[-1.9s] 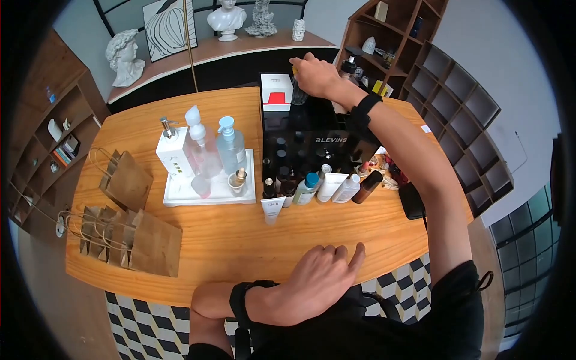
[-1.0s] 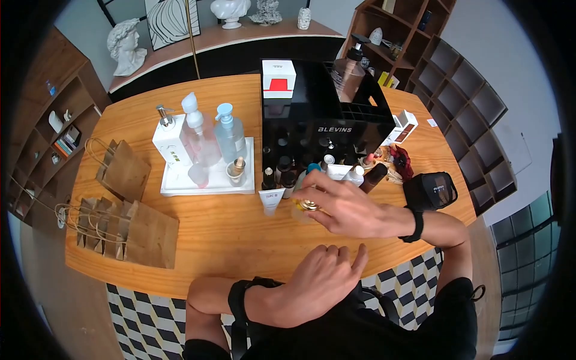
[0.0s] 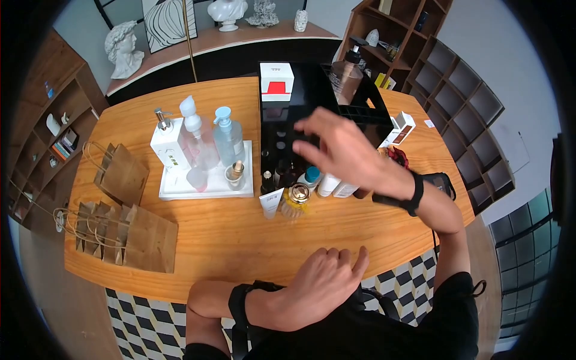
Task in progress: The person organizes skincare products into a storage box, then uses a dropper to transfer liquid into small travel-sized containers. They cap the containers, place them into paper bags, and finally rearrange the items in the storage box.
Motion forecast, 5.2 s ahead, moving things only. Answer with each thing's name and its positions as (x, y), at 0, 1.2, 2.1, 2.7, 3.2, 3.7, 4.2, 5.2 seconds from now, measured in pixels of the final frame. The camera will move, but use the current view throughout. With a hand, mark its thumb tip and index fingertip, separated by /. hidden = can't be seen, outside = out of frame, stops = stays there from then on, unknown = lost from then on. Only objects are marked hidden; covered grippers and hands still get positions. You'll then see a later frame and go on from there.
white box with red label: (276, 81) (273, 81) (285, 87) (319, 241) (284, 242) (283, 236) stops
brown bottle with black pump: (347, 77) (347, 77) (347, 77) (347, 77) (347, 77) (347, 77) (347, 77) (364, 69)
left hand: (349, 282)/(359, 249) (347, 282)/(359, 249) (346, 284)/(359, 250) (352, 302)/(373, 274) (349, 300)/(376, 274) (353, 302)/(370, 272) (356, 304)/(371, 269) (355, 304)/(371, 264)
right hand: (300, 150)/(304, 131) (282, 89)/(276, 68) (288, 101)/(297, 76) (333, 258)/(333, 235) (293, 260)/(290, 239) (292, 256)/(287, 237) (297, 255)/(294, 235) (356, 72)/(376, 49)

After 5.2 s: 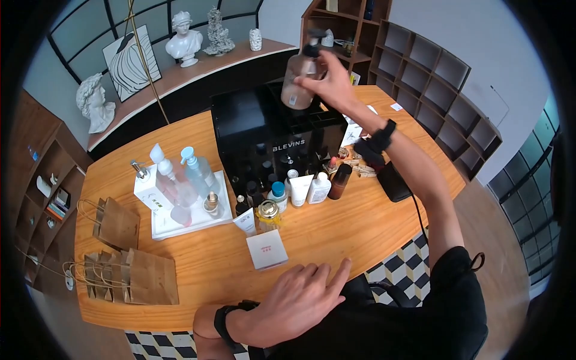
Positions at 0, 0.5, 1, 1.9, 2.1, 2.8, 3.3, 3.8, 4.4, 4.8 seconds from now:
brown bottle with black pump: (302, 78) (326, 207) (306, 206) stops
left hand: (340, 301)/(344, 260) (341, 294)/(344, 255) (338, 295)/(345, 258) (346, 310)/(348, 279) (326, 316)/(322, 290) (295, 328)/(288, 316) (276, 331)/(267, 320) (252, 324)/(242, 314) (223, 320)/(212, 311) (212, 309)/(201, 303)
right hand: (295, 83)/(311, 55) (329, 233)/(325, 183) (305, 229)/(312, 187) (338, 240)/(359, 247) (336, 247)/(355, 254) (351, 271)/(368, 272) (339, 282)/(354, 279) (306, 274)/(325, 266) (272, 283)/(290, 263) (299, 302)/(306, 264)

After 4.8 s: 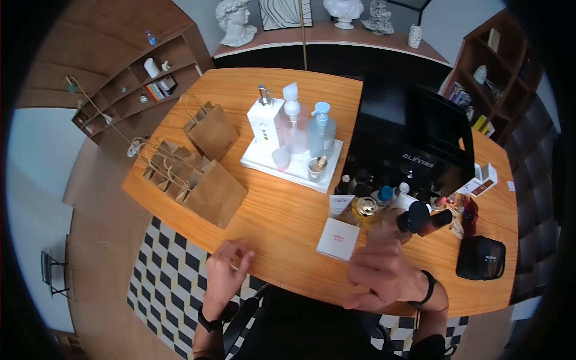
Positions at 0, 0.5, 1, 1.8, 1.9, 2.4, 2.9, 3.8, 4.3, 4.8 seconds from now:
brown paper bag: (216, 193) (216, 193) (232, 215) (252, 257) (253, 253) (268, 256) (236, 256) (237, 242) (222, 221) (222, 221)
frosted squeeze tube with pink cap: hidden hidden hidden hidden hidden hidden (244, 280) (285, 197) (288, 184) (285, 186)
left hand: (250, 255)/(245, 244) (209, 219)/(194, 212) (219, 240)/(216, 237) (234, 265)/(219, 247) (240, 256)/(233, 234) (240, 252)/(248, 238) (220, 249)/(229, 233) (227, 272)/(227, 250) (239, 243)/(226, 227) (239, 245)/(227, 231)
right hand: (333, 309)/(366, 281) (326, 305)/(358, 288) (288, 259)/(292, 253) (276, 282)/(274, 269) (278, 285)/(271, 273) (269, 270)/(255, 261) (258, 291)/(263, 277) (288, 209)/(285, 186) (293, 186)/(287, 178) (291, 182)/(282, 171)

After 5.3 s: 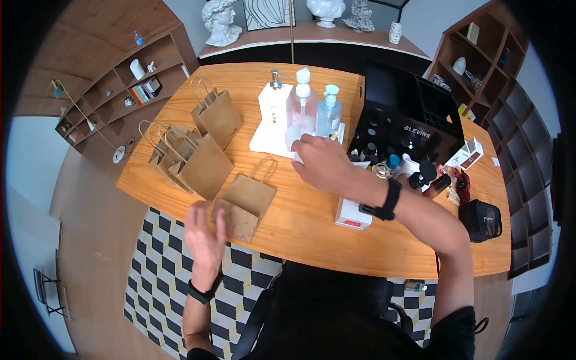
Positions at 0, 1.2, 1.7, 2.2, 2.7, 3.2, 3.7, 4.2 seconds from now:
brown paper bag: (204, 166) (270, 234) (297, 251) (314, 256) (220, 203) (239, 202) (247, 202) (241, 199)
small clear bottle with pink cap: hidden hidden hidden hidden (355, 189) (327, 174) (316, 174) (313, 170)
left hand: (220, 212)/(209, 205) (243, 256)/(244, 253) (270, 268)/(266, 232) (284, 272)/(285, 241) (209, 222)/(202, 214) (251, 223)/(244, 203) (259, 227)/(240, 197) (252, 221)/(233, 194)
right hand: (299, 162)/(299, 152) (315, 237)/(296, 224) (334, 262)/(327, 255) (328, 271)/(314, 266) (368, 207)/(347, 184) (330, 181)/(326, 164) (329, 178)/(323, 169) (322, 167)/(317, 161)

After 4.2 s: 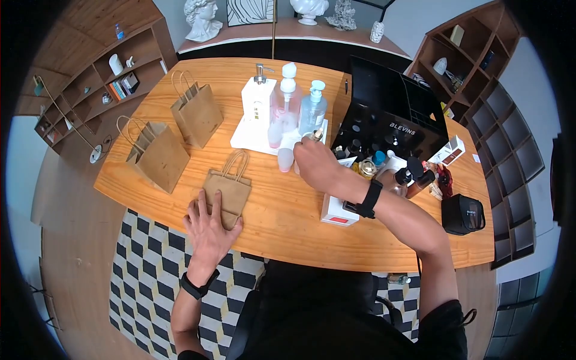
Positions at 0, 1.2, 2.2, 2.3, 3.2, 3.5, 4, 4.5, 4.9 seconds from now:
brown paper bag: (159, 157) (162, 157) (300, 250) (303, 252) (218, 208) (166, 170) (222, 199) stops
small clear spray bottle with pink top: hidden hidden hidden hidden (312, 207) (309, 211) (273, 158) (267, 163) (271, 159)
left hand: (236, 221)/(215, 193) (153, 175)/(149, 182) (263, 268)/(259, 227) (267, 272)/(267, 233) (218, 233)/(201, 213) (152, 214)/(136, 194) (242, 228)/(220, 199) (242, 223)/(209, 194) (242, 221)/(209, 193)
right hand: (306, 164)/(302, 158) (313, 235)/(321, 227) (318, 263)/(302, 255) (311, 263)/(294, 255) (330, 217)/(320, 188) (318, 218)/(315, 201) (282, 156)/(274, 147) (271, 155)/(267, 153) (288, 162)/(291, 150)

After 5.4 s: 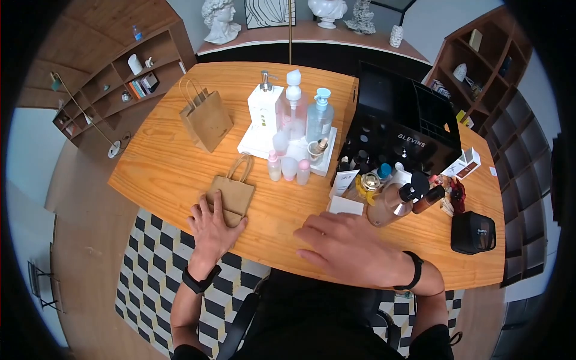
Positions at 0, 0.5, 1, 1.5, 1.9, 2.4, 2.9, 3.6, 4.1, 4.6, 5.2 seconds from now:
brown paper bag: (207, 121) (207, 121) (209, 121) (224, 169) (285, 247) (304, 251) (294, 260) (272, 246) (179, 183) (218, 201) (221, 204)
small frosted travel container: hidden hidden hidden hidden hidden hidden hidden (339, 266) (331, 240) (324, 249) (291, 197)
left hand: (243, 222)/(213, 192) (217, 185)/(195, 165) (200, 129)/(191, 133) (197, 199)/(195, 192) (253, 272)/(255, 261) (267, 275)/(272, 242) (260, 283)/(266, 256) (235, 265)/(231, 246) (175, 222)/(174, 205) (233, 229)/(202, 199) (235, 233)/(215, 201)
right hand: (304, 252)/(309, 238) (310, 265)/(313, 249) (321, 270)/(318, 249) (326, 238)/(322, 221) (322, 271)/(299, 257) (344, 274)/(321, 259) (325, 285)/(308, 272) (344, 285)/(333, 255) (335, 248)/(335, 229) (327, 258)/(327, 242) (298, 197)/(297, 191)

